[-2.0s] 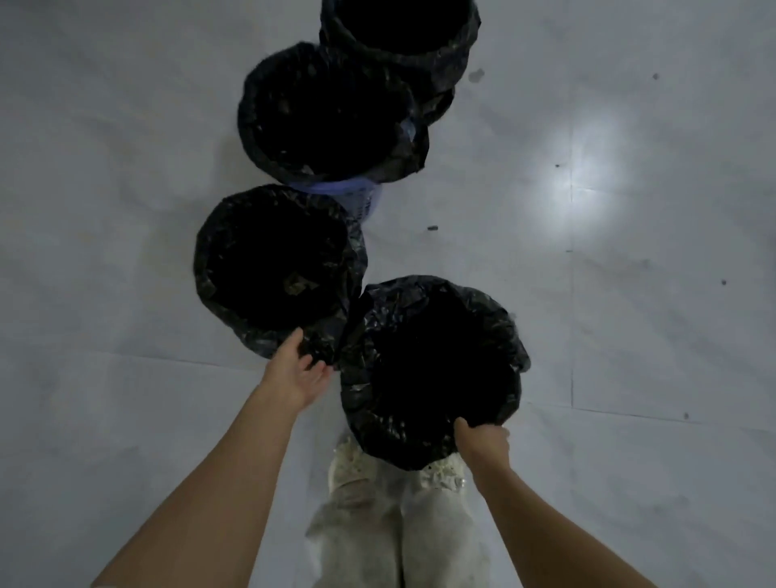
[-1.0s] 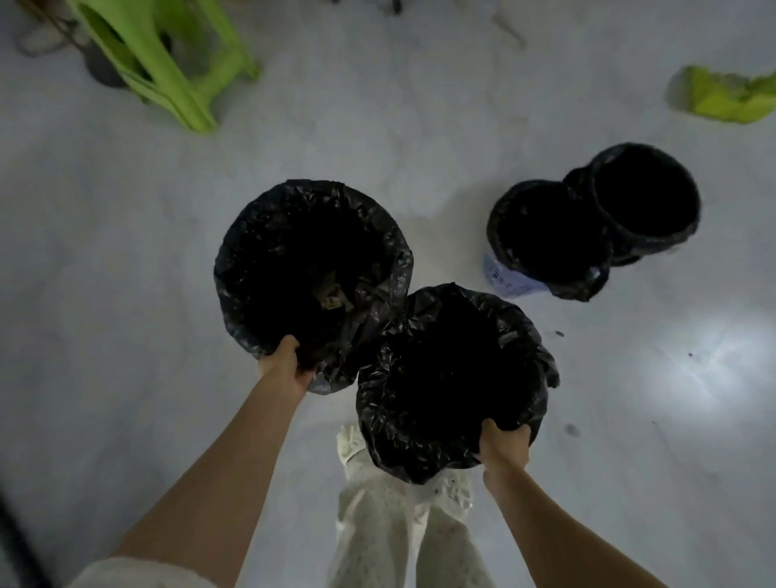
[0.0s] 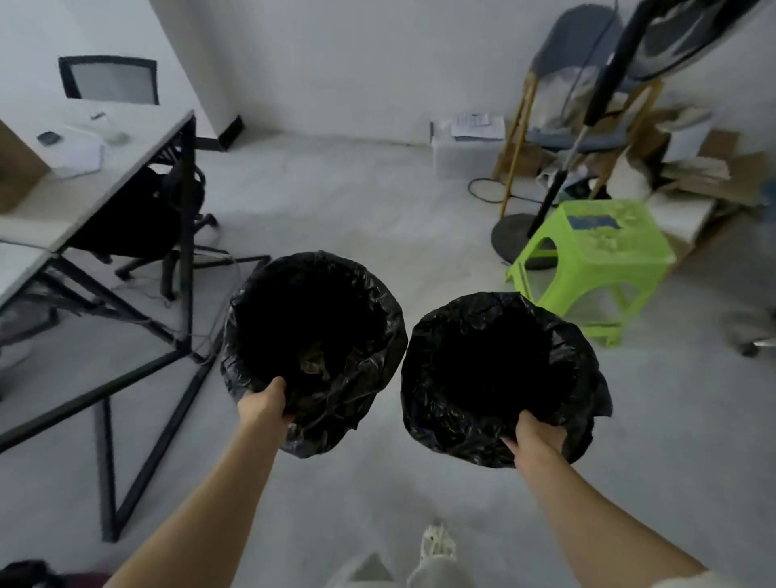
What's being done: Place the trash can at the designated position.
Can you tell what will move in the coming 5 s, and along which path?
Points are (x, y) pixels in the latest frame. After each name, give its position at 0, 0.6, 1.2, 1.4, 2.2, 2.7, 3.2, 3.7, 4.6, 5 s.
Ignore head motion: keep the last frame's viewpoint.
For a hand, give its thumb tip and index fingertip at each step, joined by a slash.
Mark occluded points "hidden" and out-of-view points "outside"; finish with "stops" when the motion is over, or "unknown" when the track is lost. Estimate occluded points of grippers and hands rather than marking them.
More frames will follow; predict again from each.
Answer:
green trash can with black liner: (313, 348) (278, 204) (285, 185) (280, 197) (264, 203) stops
trash can with crinkled black liner: (502, 378) (409, 182) (361, 133) (347, 140) (316, 151) (262, 77) (219, 55) (141, 50) outside outside
left hand: (282, 380)/(271, 387) (260, 203)/(257, 215) (276, 177)/(273, 189) (276, 190)/(274, 202) (266, 183)/(264, 197) (220, 64)/(216, 78) (187, 46)/(188, 48) (106, 47)/(106, 53) outside outside
right hand: (522, 418)/(544, 418) (410, 169)/(424, 179) (353, 125)/(362, 132) (344, 135)/(352, 140) (314, 135)/(322, 139) (272, 44)/(281, 46) (231, 21)/(232, 29) (139, 7)/(146, 13) outside/(1, 15) outside

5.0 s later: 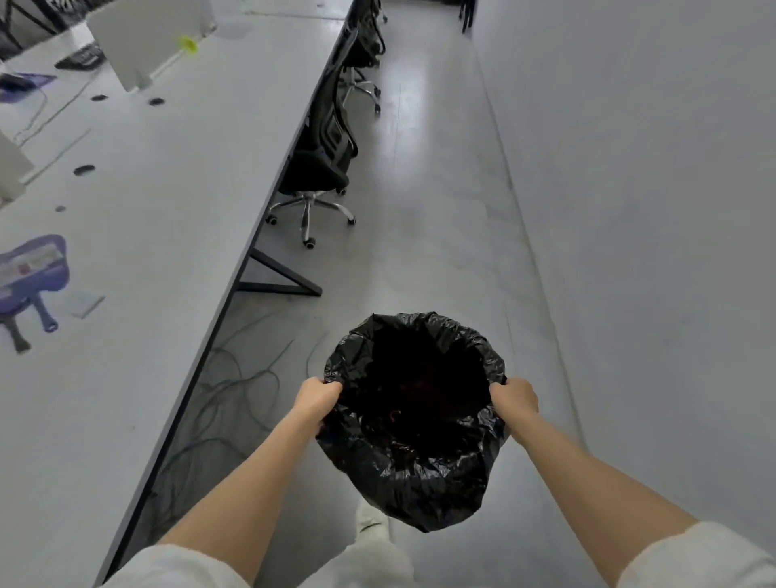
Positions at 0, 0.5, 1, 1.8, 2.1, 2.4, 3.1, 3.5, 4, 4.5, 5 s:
trash can with crinkled black liner: (413, 418) (406, 259) (382, 222) (359, 275) (360, 251) (358, 255) (358, 255) hidden hidden hidden hidden
left hand: (335, 388)/(334, 394) (354, 239)/(356, 242) (340, 199)/(339, 204) (335, 260)/(329, 267) (345, 230)/(335, 236) (357, 186)/(351, 193) (351, 291)/(344, 303) (435, 569)/outside outside unknown
right hand: (500, 393)/(505, 397) (459, 236)/(457, 230) (418, 198)/(416, 200) (388, 259)/(389, 259) (392, 229)/(393, 234) (386, 183)/(386, 192) (351, 247)/(353, 260) (377, 466)/(382, 466) outside unknown

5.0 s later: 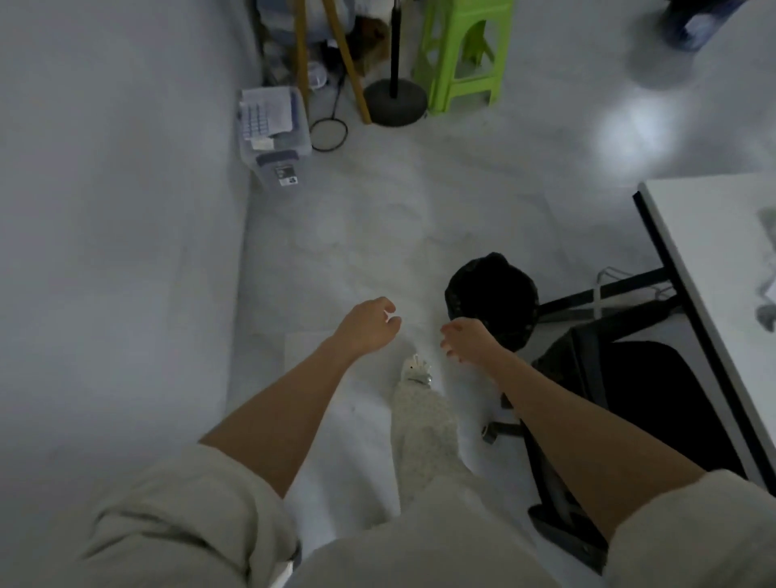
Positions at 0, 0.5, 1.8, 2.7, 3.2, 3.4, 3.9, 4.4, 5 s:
purple trash can with black liner: (694, 22) (694, 22) (694, 22) (694, 22) (694, 22) (694, 22) (706, 25) (747, 2) outside
left hand: (398, 319)/(390, 312) (452, 116)/(445, 122) outside outside outside outside outside outside outside
right hand: (447, 332)/(442, 338) (483, 135)/(477, 146) outside outside outside outside outside/(704, 5) outside outside

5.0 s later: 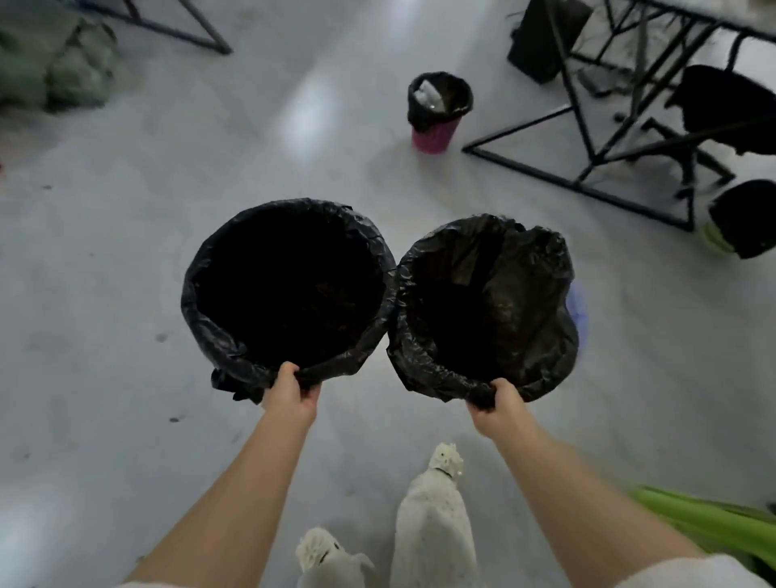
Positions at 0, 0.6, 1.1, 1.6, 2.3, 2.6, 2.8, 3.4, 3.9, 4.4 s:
purple trash can with black liner: (485, 308) outside outside outside outside outside outside outside outside outside
teal trash can with black liner: (289, 295) (637, 197) outside outside outside outside outside outside outside outside
left hand: (300, 367)/(291, 366) (612, 241)/(601, 245) outside outside outside outside outside outside outside outside
right hand: (482, 381)/(483, 384) outside outside outside outside outside outside outside outside outside

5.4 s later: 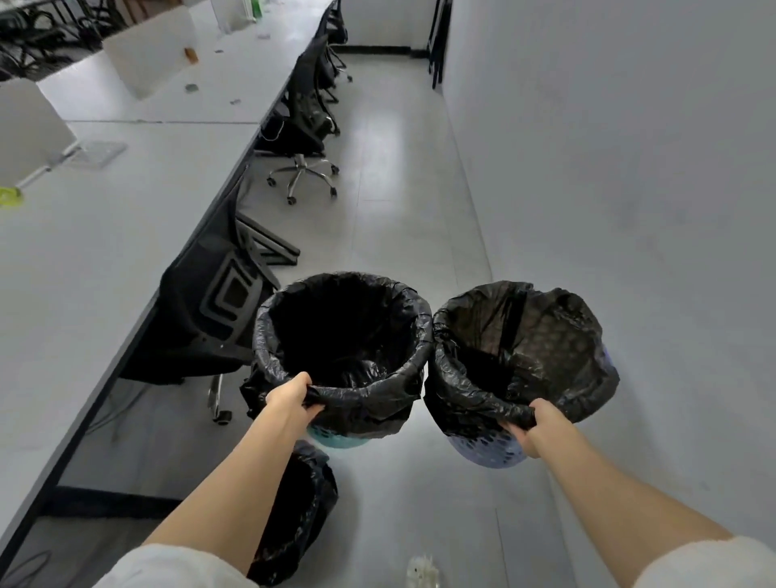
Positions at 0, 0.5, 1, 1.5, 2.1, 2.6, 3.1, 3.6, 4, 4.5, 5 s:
purple trash can with black liner: (519, 367) (453, 200) (445, 132) (431, 87) (418, 59) (406, 74) (392, 109) (396, 94) (396, 63) (395, 33) (394, 18)
teal trash can with black liner: (342, 355) (344, 192) (363, 127) (364, 88) (367, 61) (359, 78) (347, 117) (352, 96) (352, 96) (352, 96) hidden
left hand: (312, 383)/(306, 386) (327, 204)/(324, 206) (351, 129)/(347, 133) (355, 89)/(353, 96) (360, 64)/(359, 68) (356, 83)/(353, 89) (349, 123)/(346, 128) (360, 99)/(358, 107) (378, 55)/(374, 62) (387, 29)/(381, 23) (378, 12)/(376, 17)
right hand: (519, 401)/(522, 408) (451, 219)/(455, 227) (445, 138)/(447, 148) (430, 95)/(434, 104) (415, 65)/(417, 73) (400, 81)/(403, 88) (389, 115)/(390, 120) (395, 100)/(395, 102) (407, 65)/(407, 66) (411, 29)/(412, 26) (406, 5)/(408, 8)

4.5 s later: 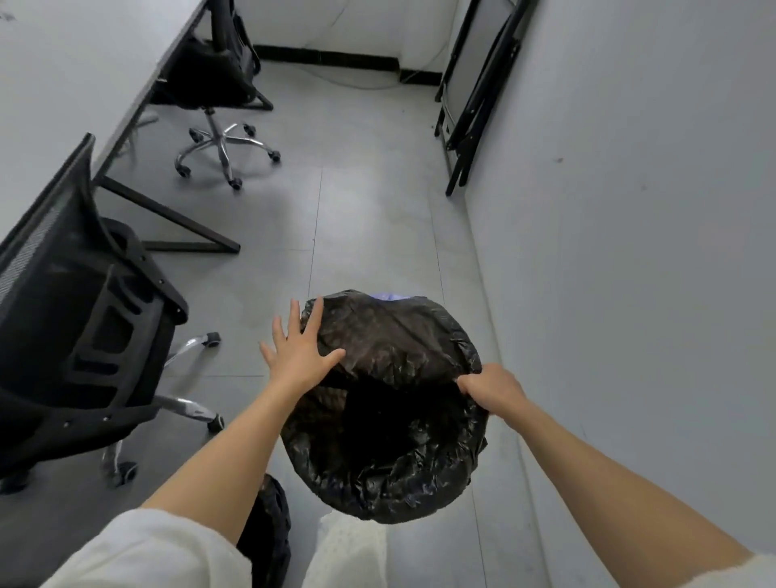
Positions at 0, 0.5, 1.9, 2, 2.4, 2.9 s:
purple trash can with black liner: (384, 406) (375, 219) (343, 1) outside outside (293, 52)
left hand: (342, 344)/(317, 297) (308, 176)/(304, 185) outside outside outside (275, 55)/(273, 61)
right hand: (463, 389)/(473, 389) (428, 174)/(433, 175) outside outside outside (310, 42)/(308, 45)

